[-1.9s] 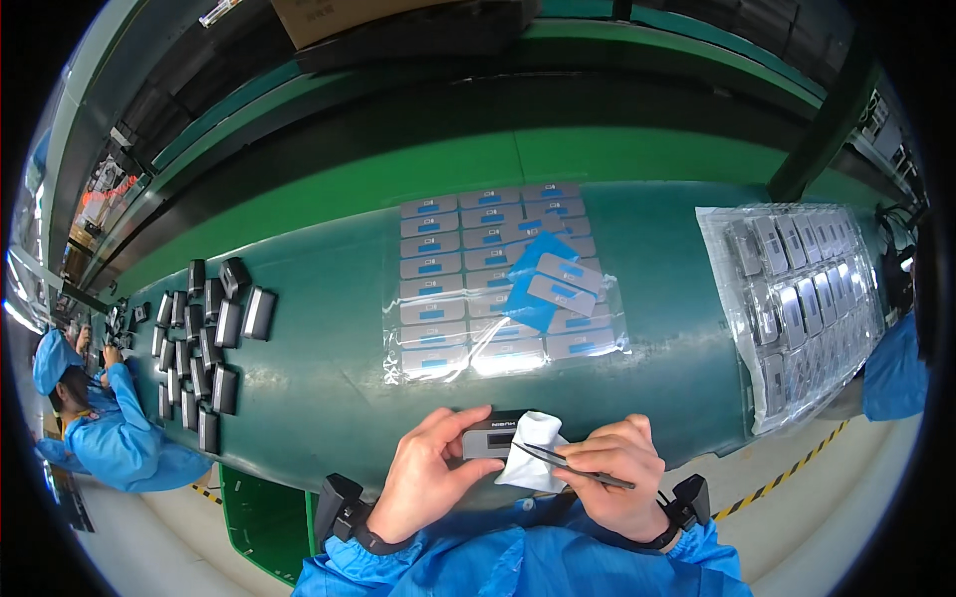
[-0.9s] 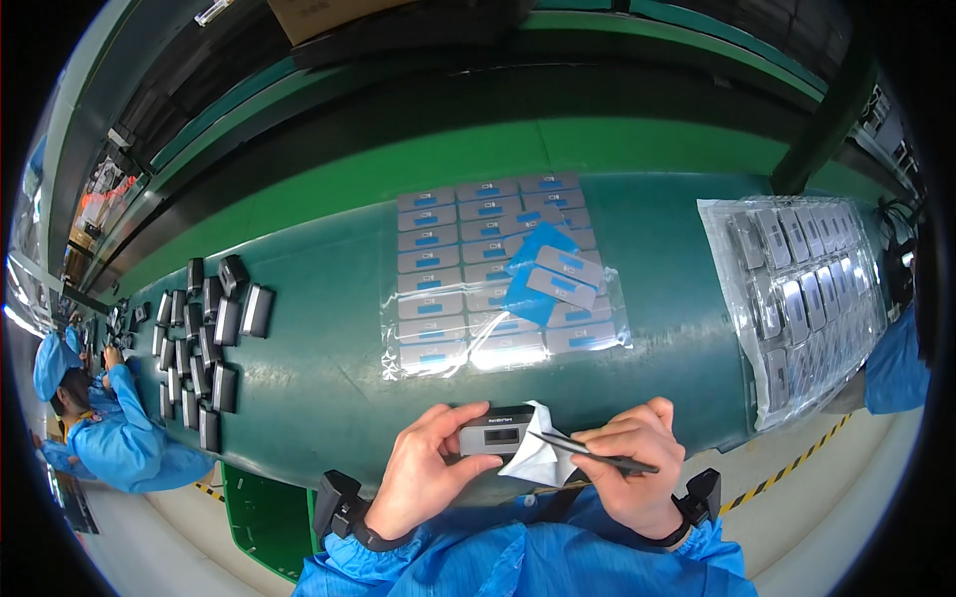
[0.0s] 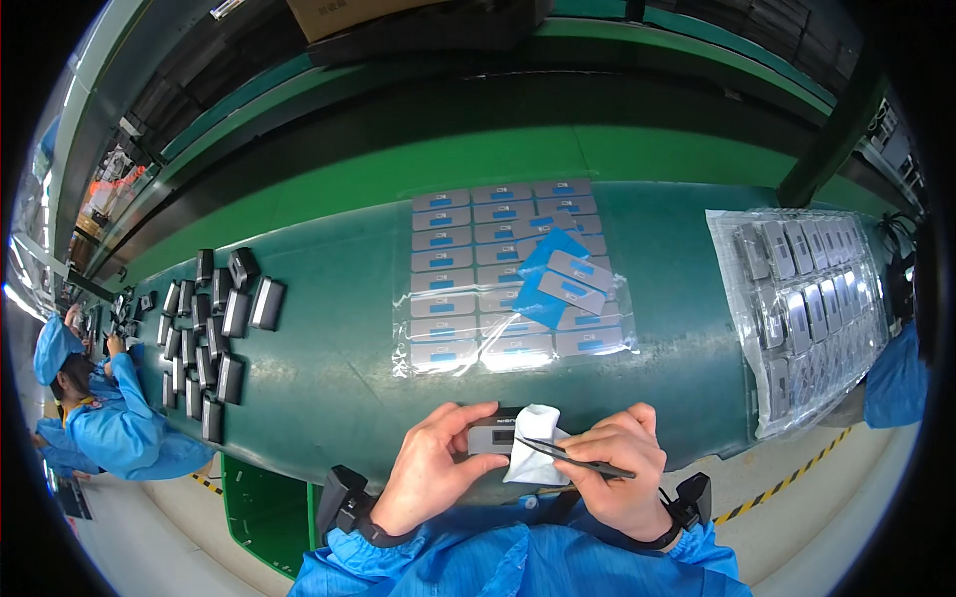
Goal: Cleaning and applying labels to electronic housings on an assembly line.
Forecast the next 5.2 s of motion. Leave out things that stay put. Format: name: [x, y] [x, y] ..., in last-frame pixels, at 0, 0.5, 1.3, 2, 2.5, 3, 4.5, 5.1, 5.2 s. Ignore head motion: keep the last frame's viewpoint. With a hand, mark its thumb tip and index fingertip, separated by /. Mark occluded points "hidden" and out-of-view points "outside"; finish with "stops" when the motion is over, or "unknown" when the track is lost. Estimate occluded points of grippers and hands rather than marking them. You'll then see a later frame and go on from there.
dark grey electronic housing: [505, 433] [510, 430] [488, 419] stops
white wiping cloth: [535, 445] [619, 378] [620, 362] stops
black tweezers: [577, 458] hidden hidden hidden hidden [661, 364] stops
grey faceplate label: [572, 293] [572, 293] [577, 291] [480, 432] [426, 419] [463, 417] [522, 416] [467, 429] [465, 430]
small blue backing strip with grey label: [577, 279] [577, 279] [584, 278] [484, 418] [426, 439] [460, 440] [427, 349] stops
left hand: [504, 465]/[491, 408] [503, 461]/[495, 406] [459, 450]/[424, 384] [485, 405]/[497, 411] [417, 418]/[440, 415] [442, 412]/[461, 430] [462, 451]/[453, 393] stops
right hand: [553, 463]/[574, 456] [688, 407]/[716, 410] [605, 301]/[611, 264] [529, 443]/[507, 398] [506, 433]/[459, 420] [527, 441]/[497, 433] [553, 434]/[558, 395] [514, 447]/[503, 414] [510, 449]/[497, 416]

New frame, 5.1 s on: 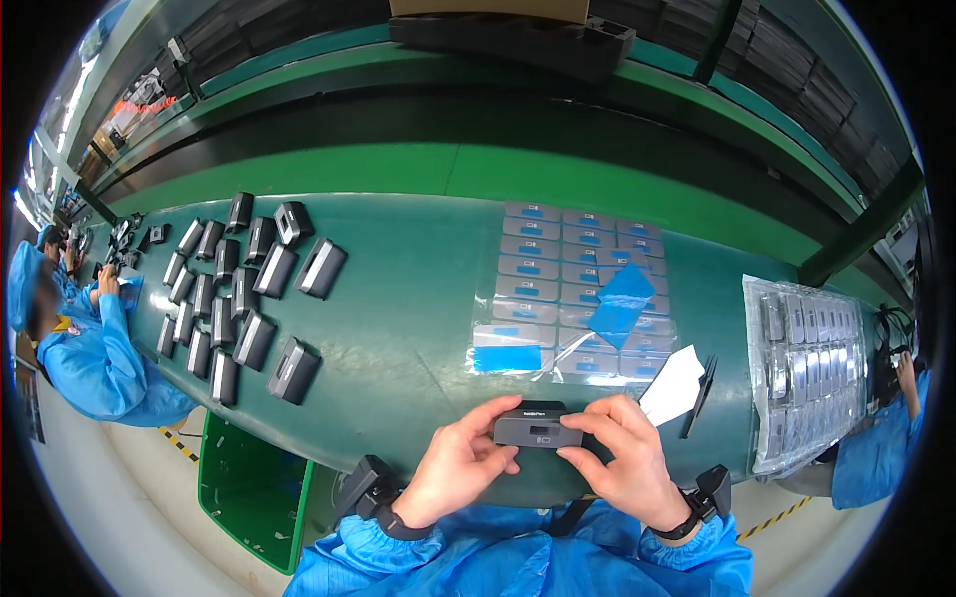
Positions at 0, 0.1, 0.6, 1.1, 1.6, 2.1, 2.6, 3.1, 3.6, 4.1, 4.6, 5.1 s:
dark grey electronic housing: [533, 422] [532, 424] [534, 426] [532, 428] [546, 435] [543, 448] [555, 459] [561, 459] [546, 466] [558, 463] [568, 455] hidden
grey faceplate label: [538, 433] [535, 434] [534, 433] [531, 434] [545, 446] [544, 460] [556, 467] [563, 466] [547, 467] [558, 461] [570, 459] hidden
left hand: [509, 454]/[514, 401] [509, 455]/[514, 401] [509, 455]/[516, 401] [503, 437]/[518, 402] [512, 445]/[524, 404] [520, 460]/[538, 438] [529, 454]/[546, 441] [542, 466]/[555, 441] [520, 449]/[538, 439] [529, 451]/[544, 436] [535, 469]/[547, 421] [514, 452]/[523, 421]
right hand: [568, 455]/[569, 422] [563, 456]/[563, 423] [558, 453]/[559, 423] [557, 454]/[554, 425] [581, 446]/[572, 442] [576, 454]/[568, 464] [586, 449]/[579, 474] [573, 453]/[585, 459] [581, 472]/[566, 477] [601, 442]/[575, 464] [602, 452]/[596, 468] [572, 442]/[572, 441]

